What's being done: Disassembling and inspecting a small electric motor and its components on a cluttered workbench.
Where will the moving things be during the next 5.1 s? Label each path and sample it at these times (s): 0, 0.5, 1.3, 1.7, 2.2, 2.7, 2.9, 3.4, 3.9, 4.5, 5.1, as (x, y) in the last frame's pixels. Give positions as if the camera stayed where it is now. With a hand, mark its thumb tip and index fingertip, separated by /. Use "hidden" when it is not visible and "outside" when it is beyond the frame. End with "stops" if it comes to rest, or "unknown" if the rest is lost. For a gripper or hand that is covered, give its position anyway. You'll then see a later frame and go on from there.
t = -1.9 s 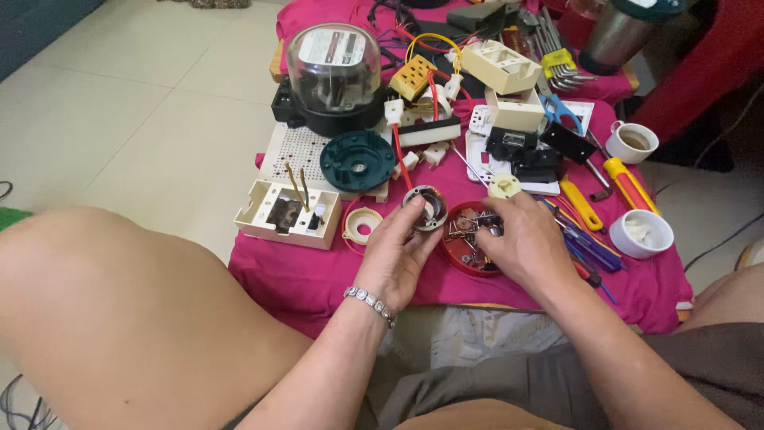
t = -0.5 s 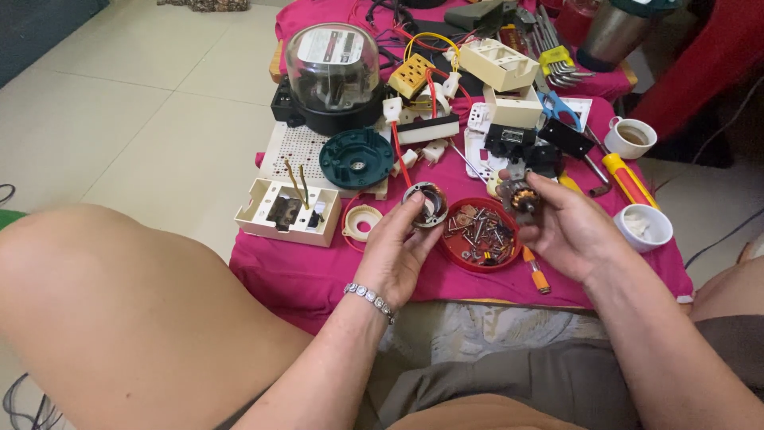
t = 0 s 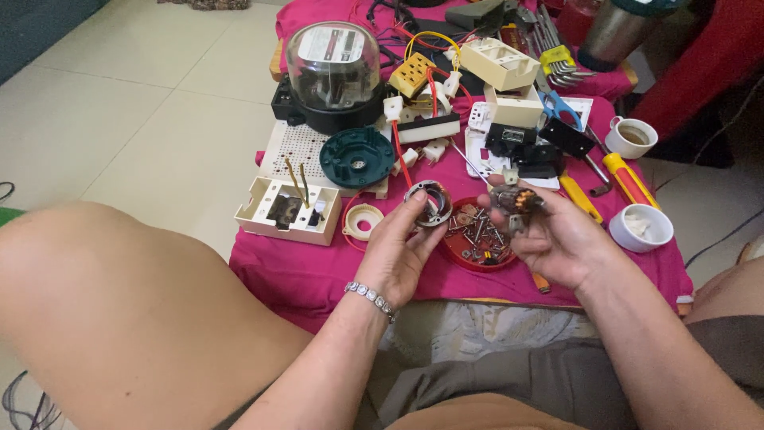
copper-wound rotor with gray bracket: (514, 201) (503, 194) (499, 184) (494, 186) (482, 185) (472, 189) (467, 191) (455, 195) (449, 196) stops
left hand: (426, 191)/(426, 196) (425, 190)/(425, 195) (427, 192)/(427, 198) (427, 194)/(427, 199) (432, 196)/(429, 198) (437, 198)/(426, 196) (438, 198)/(416, 193) (446, 198)/(408, 181) (424, 189)/(419, 187) (425, 196)/(421, 193) (426, 199)/(429, 197)
right hand: (516, 184)/(490, 180) (515, 184)/(495, 183) (531, 174)/(507, 176) (525, 176)/(505, 178) (513, 177)/(501, 177) (492, 183)/(489, 171) (481, 189)/(484, 168) (448, 209)/(465, 180) (434, 210)/(453, 176) stops

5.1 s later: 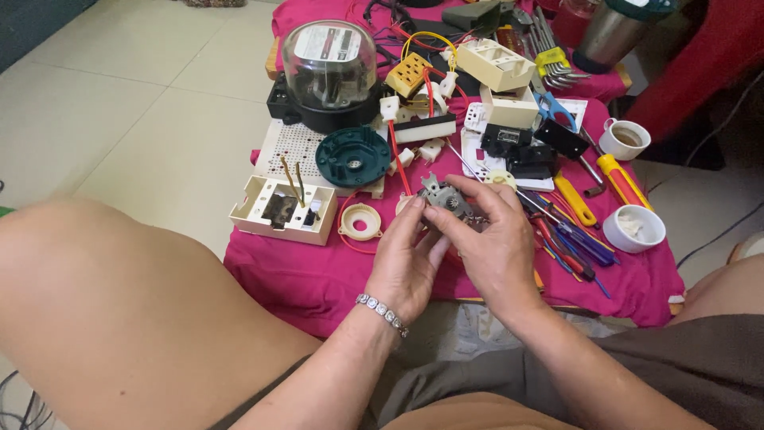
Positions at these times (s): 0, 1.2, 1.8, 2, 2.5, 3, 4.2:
round metal motor stator housing: (430, 205) (428, 210) (430, 207) (431, 209) (436, 218) (430, 219) (417, 225)
copper-wound rotor with gray bracket: (444, 198) (439, 203) (442, 196) (442, 201) (446, 207) (432, 208) (416, 213)
left hand: (422, 199)/(425, 197) (422, 191)/(430, 196) (456, 201)/(441, 191) (462, 206)/(442, 195) (469, 214)/(453, 204) (453, 217)/(427, 195) (436, 217)/(411, 210)
right hand: (428, 215)/(448, 178) (429, 219)/(447, 183) (447, 230)/(449, 180) (442, 234)/(446, 178) (447, 246)/(447, 192) (461, 244)/(466, 179) (463, 238)/(461, 233)

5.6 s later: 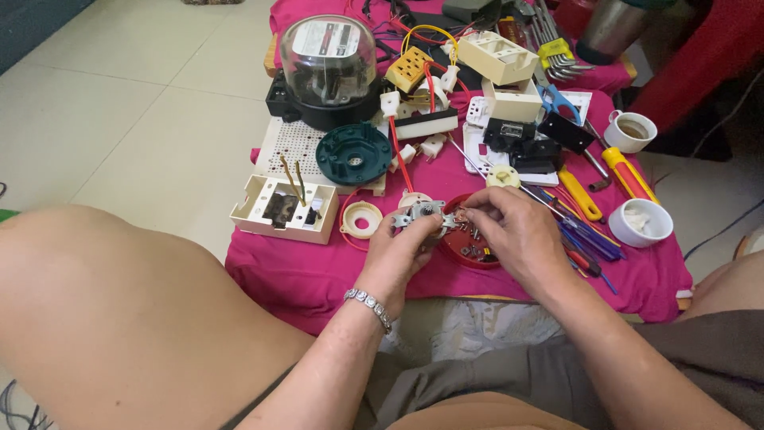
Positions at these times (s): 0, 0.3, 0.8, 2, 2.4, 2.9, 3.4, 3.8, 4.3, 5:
left hand: (446, 219)/(422, 210) (445, 219)/(421, 211) (447, 220)/(421, 210) (445, 218)/(423, 210) (443, 212)/(426, 208) (456, 211)/(435, 207) (459, 210)/(431, 202) (455, 206)/(426, 199) (447, 201)/(416, 197) (426, 195)/(413, 200)
right hand: (469, 214)/(465, 203) (469, 212)/(464, 201) (474, 209)/(466, 196) (471, 209)/(466, 199) (474, 206)/(468, 196) (480, 192)/(478, 180) (467, 202)/(464, 192) (462, 210)/(455, 198) (486, 202)/(476, 187) (521, 228)/(510, 221)

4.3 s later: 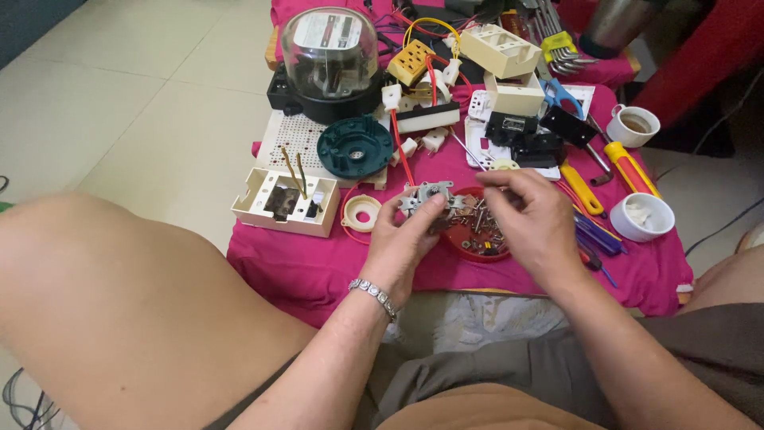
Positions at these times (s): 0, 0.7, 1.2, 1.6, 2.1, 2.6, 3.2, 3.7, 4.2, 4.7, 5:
round metal motor stator housing: (432, 211) (427, 209) (424, 205) (420, 204) (417, 205) (419, 207) (423, 207) (428, 211) (438, 221) stops
copper-wound rotor with gray bracket: (430, 198) (423, 194) (420, 189) (415, 188) (413, 189) (415, 190) (420, 191) (425, 193) (435, 202) (450, 209) (455, 212)
long silver screw: hidden hidden hidden hidden hidden hidden hidden hidden (491, 167) (467, 182) (460, 190)
left hand: (448, 192)/(417, 189) (427, 186)/(414, 192) (427, 184)/(404, 189) (419, 182)/(400, 186) (416, 184)/(402, 187) (417, 183)/(409, 185) (421, 184)/(411, 186) (425, 186)/(421, 190) (450, 207)/(440, 195) (467, 225)/(439, 191) (472, 234)/(443, 195)
right hand: (487, 194)/(477, 178) (522, 221)/(510, 214) (493, 223)/(475, 210) (502, 217)/(485, 209) (492, 219)/(478, 210) (457, 226)/(453, 216) (458, 222)/(454, 216) (467, 201)/(456, 180) (483, 177)/(481, 158) (473, 176)/(470, 161) (466, 186)/(461, 174)

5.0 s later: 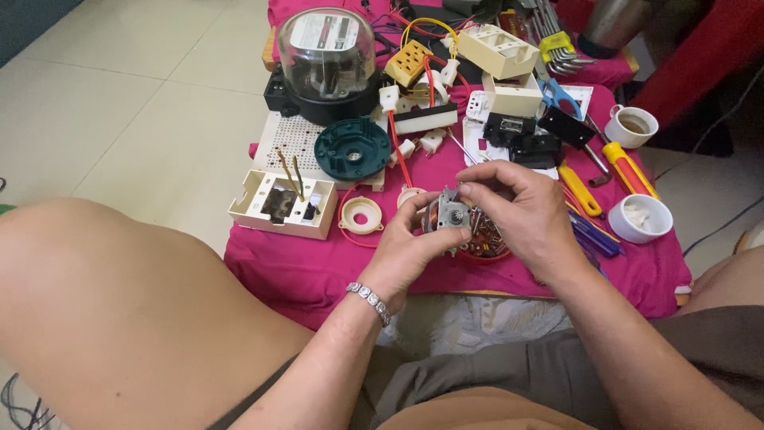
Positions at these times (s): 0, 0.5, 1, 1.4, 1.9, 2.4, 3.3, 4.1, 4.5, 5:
round metal motor stator housing: (434, 219) (437, 218) (441, 221) (443, 222) (447, 227) (441, 226) (414, 221) stops
copper-wound rotor with gray bracket: (452, 215) (451, 212) (455, 214) (458, 217) (456, 220) (442, 214) (408, 207) (422, 205) (421, 206) (418, 210)
left hand: (469, 237)/(440, 197) (466, 230)/(448, 200) (472, 231)/(450, 204) (474, 234)/(453, 204) (473, 235)/(455, 209) (464, 217)/(452, 201) (420, 177)/(404, 186) (402, 196)/(414, 183) stops
right hand: (464, 189)/(459, 177) (461, 193)/(452, 185) (465, 197)/(461, 185) (465, 197)/(463, 175) (455, 204)/(452, 191) (463, 186)/(456, 182) (429, 214)/(429, 201) (439, 208)/(434, 199) stops

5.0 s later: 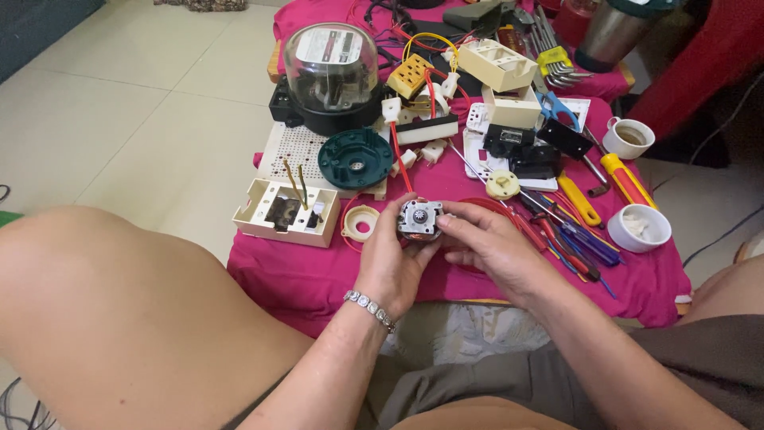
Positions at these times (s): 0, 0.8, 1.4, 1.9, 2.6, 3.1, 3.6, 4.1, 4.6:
round metal motor stator housing: (418, 232) (430, 231) (425, 235) (421, 233) (416, 232) (413, 231) (404, 223) (395, 219) (392, 220)
copper-wound rotor with gray bracket: (419, 219) (433, 220) (426, 227) (422, 228) (417, 236) (418, 235) (407, 232) (397, 229) (394, 228)
left hand: (401, 201)/(416, 194) (417, 198)/(429, 195) (409, 200)/(429, 213) (411, 198)/(423, 216) (409, 200)/(424, 223) (408, 204)/(417, 215) (390, 199)/(400, 207) (378, 195)/(388, 209) (377, 198)/(385, 211)
right hand: (438, 221)/(433, 208) (452, 220)/(441, 204) (444, 226)/(436, 212) (440, 224)/(434, 207) (431, 233)/(427, 215) (458, 217)/(458, 196) (551, 226)/(544, 225) (531, 233)/(525, 220) (524, 233)/(521, 217)

